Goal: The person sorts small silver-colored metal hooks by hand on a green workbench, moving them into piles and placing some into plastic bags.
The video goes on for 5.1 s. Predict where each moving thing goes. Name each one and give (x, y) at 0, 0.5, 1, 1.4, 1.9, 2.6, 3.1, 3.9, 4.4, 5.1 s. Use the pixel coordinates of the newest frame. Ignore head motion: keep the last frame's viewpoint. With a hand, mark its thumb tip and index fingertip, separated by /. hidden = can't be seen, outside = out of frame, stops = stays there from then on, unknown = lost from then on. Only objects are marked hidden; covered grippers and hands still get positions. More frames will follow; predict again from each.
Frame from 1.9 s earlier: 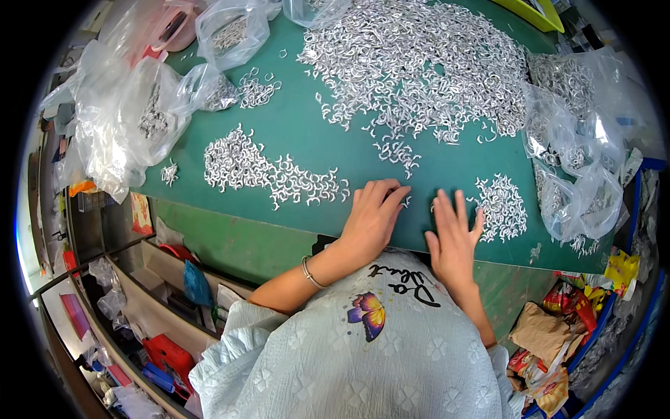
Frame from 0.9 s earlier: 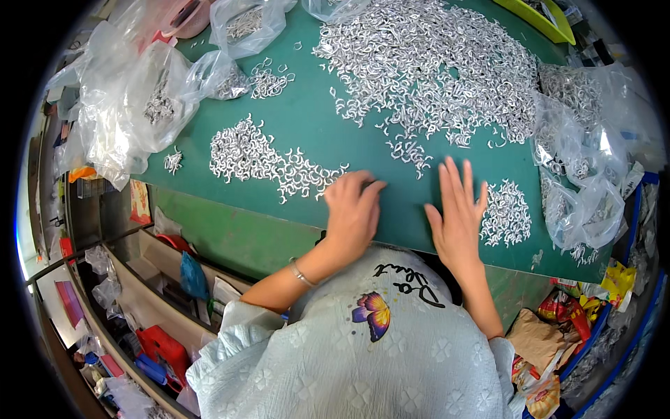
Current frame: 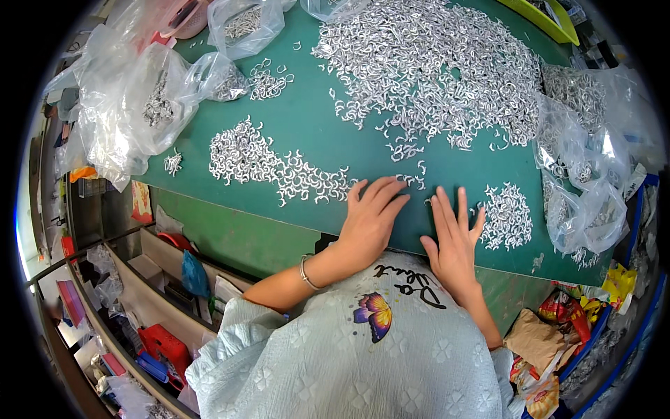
left hand: (388, 219)/(406, 196) (407, 229)/(417, 210) (388, 203)/(400, 182) (393, 203)/(397, 188) (398, 213)/(403, 198) (381, 216)/(387, 198) (359, 199)/(365, 187) (391, 191)/(398, 172) (398, 203)/(413, 184) (397, 205)/(411, 190)
right hand: (420, 238)/(435, 200) (423, 234)/(435, 194) (421, 237)/(430, 196) (410, 236)/(414, 197) (414, 205)/(420, 166) (445, 225)/(459, 195) (412, 218)/(420, 177) (418, 208)/(417, 169) (442, 233)/(454, 195) (410, 197)/(406, 163)

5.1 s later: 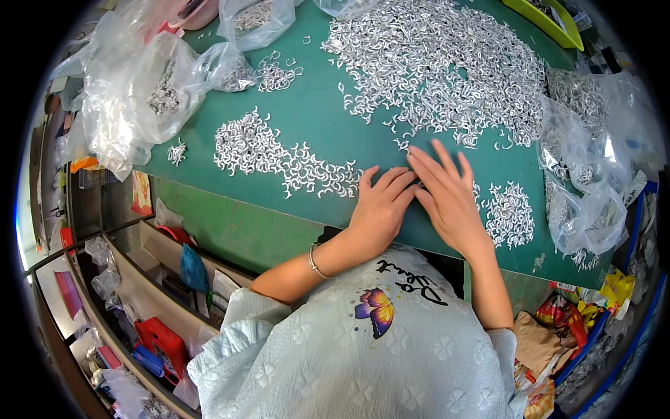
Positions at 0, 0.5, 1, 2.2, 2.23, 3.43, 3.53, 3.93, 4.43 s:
left hand: (402, 201)/(416, 187) (391, 190)/(399, 171) (396, 189)/(406, 170) (397, 199)/(407, 182) (395, 199)/(406, 182) (401, 196)/(410, 181) (403, 195)/(411, 181) (400, 194)/(409, 179) (392, 194)/(395, 166)
right hand: (415, 194)/(413, 159) (460, 217)/(475, 184) (407, 183)/(405, 149) (392, 163)/(392, 132) (397, 169)/(396, 137) (442, 220)/(449, 182) (439, 215)/(449, 175) (451, 217)/(462, 181) (417, 205)/(422, 165)

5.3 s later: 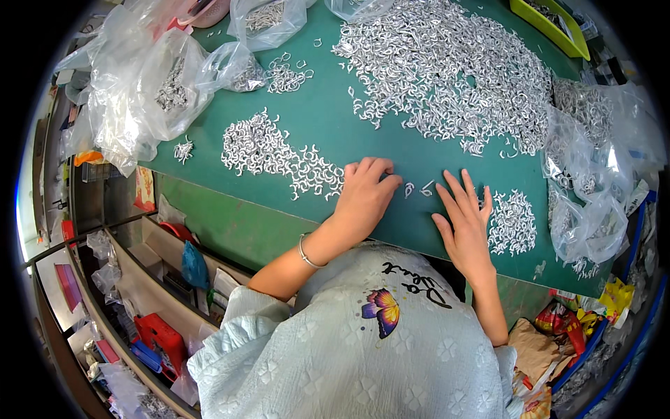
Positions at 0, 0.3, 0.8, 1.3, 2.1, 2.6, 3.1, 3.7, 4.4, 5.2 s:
diamond-shaped silver piece: (426, 193) (426, 193) (426, 193) (428, 198) (398, 198) (441, 210) (482, 221) hidden hidden hidden
diamond-shaped silver piece: (408, 190) (408, 190) (408, 190) (402, 192) (392, 196) (429, 205) (465, 214) hidden hidden hidden
left hand: (384, 189)/(405, 175) (400, 192)/(417, 185) (385, 194)/(388, 184) (407, 200)/(412, 189) (398, 177)/(411, 172) (411, 180)/(424, 170) (470, 203)/(480, 193) (548, 162)/(555, 146) (419, 180)/(414, 174) (360, 48)/(366, 47)
right hand: (434, 218)/(438, 190) (438, 218)/(442, 193) (432, 212)/(438, 192) (428, 202)/(435, 195) (450, 206)/(450, 202) (441, 219)/(443, 215) (488, 235)/(491, 232) (502, 249)/(504, 246) (470, 230)/(470, 223) (475, 232)/(474, 226)

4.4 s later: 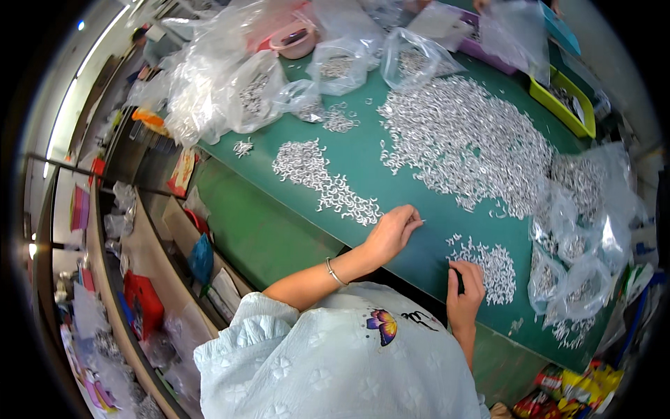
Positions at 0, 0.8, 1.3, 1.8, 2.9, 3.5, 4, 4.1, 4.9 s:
pile of silver C-shaped hooks: (319, 180) (319, 180) (319, 180) (319, 180) (298, 169) (294, 162) (301, 167) stops
left hand: (416, 224)/(413, 218) (393, 113)/(399, 114) (371, 92)/(376, 88) (401, 173)/(409, 167) (344, 223)/(332, 190) (350, 189)/(349, 164) (374, 183)/(379, 158) (394, 189)/(396, 162) (392, 220)/(410, 209)
right hand: (450, 272)/(451, 265) (457, 280)/(457, 273) (457, 277)/(458, 271) (457, 275)/(460, 266) (342, 178)/(345, 163) (404, 184)/(420, 161) (412, 211)/(423, 186) (423, 204)/(439, 181) (413, 256)/(424, 229)

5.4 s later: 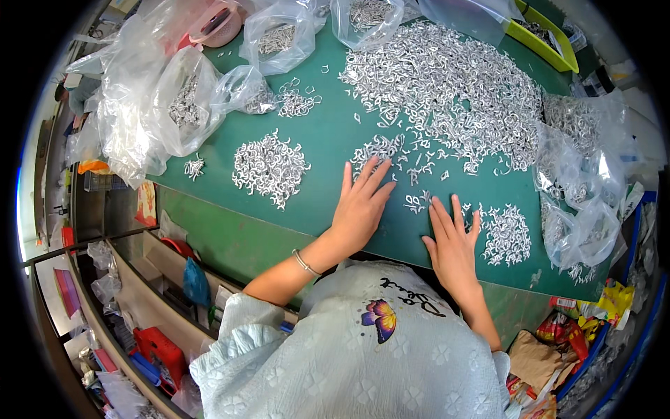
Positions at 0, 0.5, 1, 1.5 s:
left hand: (383, 204)/(395, 186) (397, 214)/(400, 207) (395, 233)/(401, 224) (404, 240)/(408, 231)
right hand: (428, 236)/(434, 207) (438, 216)/(441, 206) (425, 228)/(428, 223) (423, 204)/(421, 195)

